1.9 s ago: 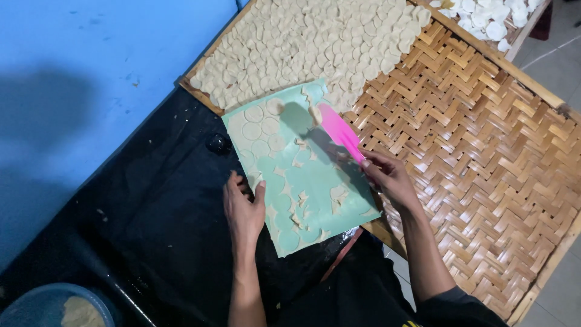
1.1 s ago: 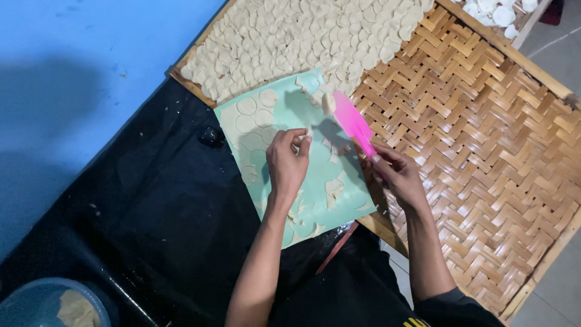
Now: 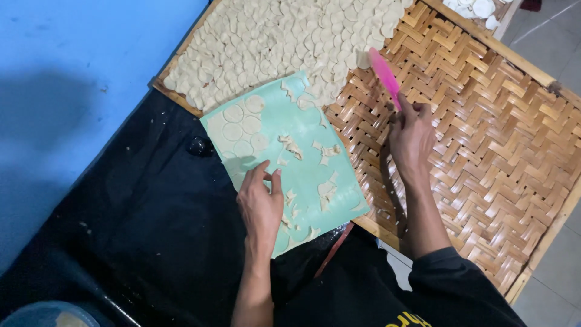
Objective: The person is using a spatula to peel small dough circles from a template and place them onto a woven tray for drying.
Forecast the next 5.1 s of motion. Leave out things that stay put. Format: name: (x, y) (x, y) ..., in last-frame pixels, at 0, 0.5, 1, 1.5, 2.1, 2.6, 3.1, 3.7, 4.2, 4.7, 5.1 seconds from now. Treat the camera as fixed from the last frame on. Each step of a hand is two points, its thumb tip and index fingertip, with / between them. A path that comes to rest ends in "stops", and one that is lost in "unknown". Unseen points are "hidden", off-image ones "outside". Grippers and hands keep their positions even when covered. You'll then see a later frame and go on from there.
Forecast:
pink spatula: (386, 76) (366, 97) (304, 107) (292, 106) (372, 88) (380, 88) (333, 104) (288, 114) (289, 110) (288, 107) (287, 126)
small dough circle: (254, 104) (254, 104) (254, 104) (263, 101) (353, 67) (355, 74) hidden hidden hidden hidden hidden
left hand: (278, 172)/(267, 163) (240, 184)/(235, 188) (235, 191)/(235, 172) (243, 193)/(239, 173) (241, 196)/(236, 173) (242, 195)/(238, 173) (240, 192)/(236, 171) (243, 191)/(238, 170) (243, 191)/(237, 170) (245, 187)/(239, 166) (243, 201)/(235, 178)
right hand: (399, 118)/(399, 96) (380, 135)/(385, 117) (333, 139)/(327, 122) (317, 129)/(316, 117) (381, 124)/(385, 111) (389, 121)/(395, 107) (360, 134)/(362, 118) (321, 141)/(314, 124) (318, 139)/(315, 122) (319, 135)/(312, 116) (319, 148)/(314, 134)

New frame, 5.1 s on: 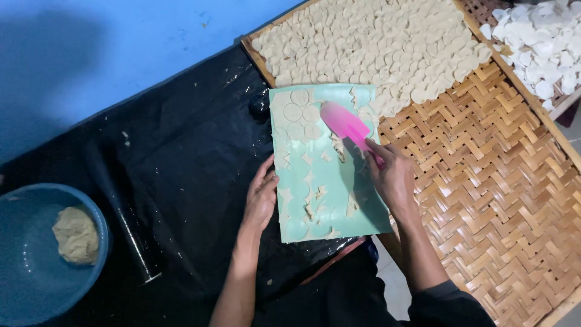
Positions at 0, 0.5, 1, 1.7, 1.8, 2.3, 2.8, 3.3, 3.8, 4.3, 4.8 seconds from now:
pink spatula: (346, 124) (338, 126) (341, 129) (426, 128) (430, 126) (439, 123) (347, 141) (341, 142) (398, 136) (427, 131) (341, 144)
small dough circle: (311, 113) (312, 117) (317, 116) (408, 106) (412, 104) (412, 104) hidden hidden hidden hidden hidden
small dough circle: (312, 132) (312, 132) (312, 132) (312, 132) (312, 132) (312, 132) (312, 132) (313, 133) (378, 113) (407, 109) hidden
right hand: (368, 154)/(368, 140) (360, 152)/(359, 139) (362, 158)/(361, 147) (427, 159)/(435, 152) (432, 156)/(439, 149) (438, 161)/(446, 146) (368, 174)/(367, 159) (364, 170)/(364, 158) (404, 172)/(406, 161) (428, 163)/(435, 150) (364, 176)/(364, 161)

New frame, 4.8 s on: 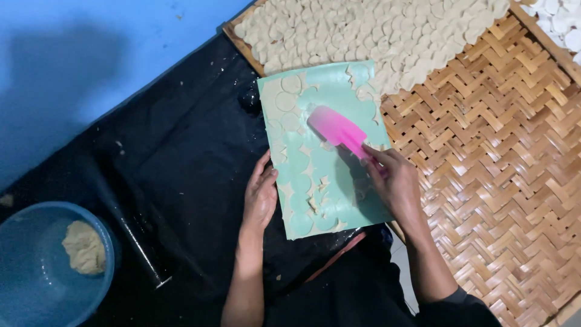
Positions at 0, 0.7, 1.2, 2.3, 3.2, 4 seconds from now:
pink spatula: (339, 130) (321, 127) (347, 121) (402, 108) (343, 93) (325, 98)
small dough circle: (290, 122) (294, 122) (322, 104) hidden hidden hidden
right hand: (365, 163)/(365, 146) (349, 152)/(344, 138) (367, 158)/(366, 147) (415, 150)/(422, 133) (363, 135)/(361, 114) (350, 128)/(347, 113)

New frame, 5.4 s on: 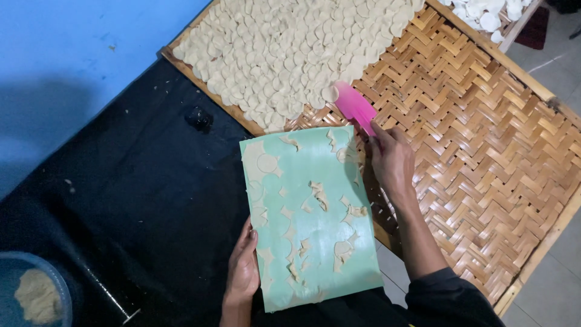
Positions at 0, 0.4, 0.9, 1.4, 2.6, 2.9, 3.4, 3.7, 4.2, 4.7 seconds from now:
pink spatula: (356, 107) (357, 102) (340, 132) (304, 160) (304, 157) (324, 143) (335, 116) (335, 107) (333, 93) (221, 155)
green plastic sheet: (310, 218) (309, 216) (312, 211) (312, 210) (311, 212) (310, 215) (313, 215) (311, 215) (279, 209) (173, 236)
small dough circle: (267, 163) (267, 163) (267, 163) (267, 163) (272, 154) (294, 135) (306, 110) (302, 110) hidden hidden
left hand: (255, 230)/(261, 211) (261, 232)/(259, 210) (264, 228)/(264, 224) (261, 229)/(247, 209) (257, 229)/(255, 213) (255, 230)/(260, 216) (253, 230)/(262, 218) (252, 230)/(262, 218) (223, 240)/(229, 227) (115, 291)/(107, 281)
right hand: (372, 139)/(373, 123) (377, 147)/(375, 125) (366, 170)/(361, 150) (336, 190)/(330, 171) (334, 184)/(327, 171) (347, 175)/(345, 162) (354, 138)/(354, 124) (362, 138)/(357, 123) (358, 130)/(358, 113) (261, 168)/(250, 155)

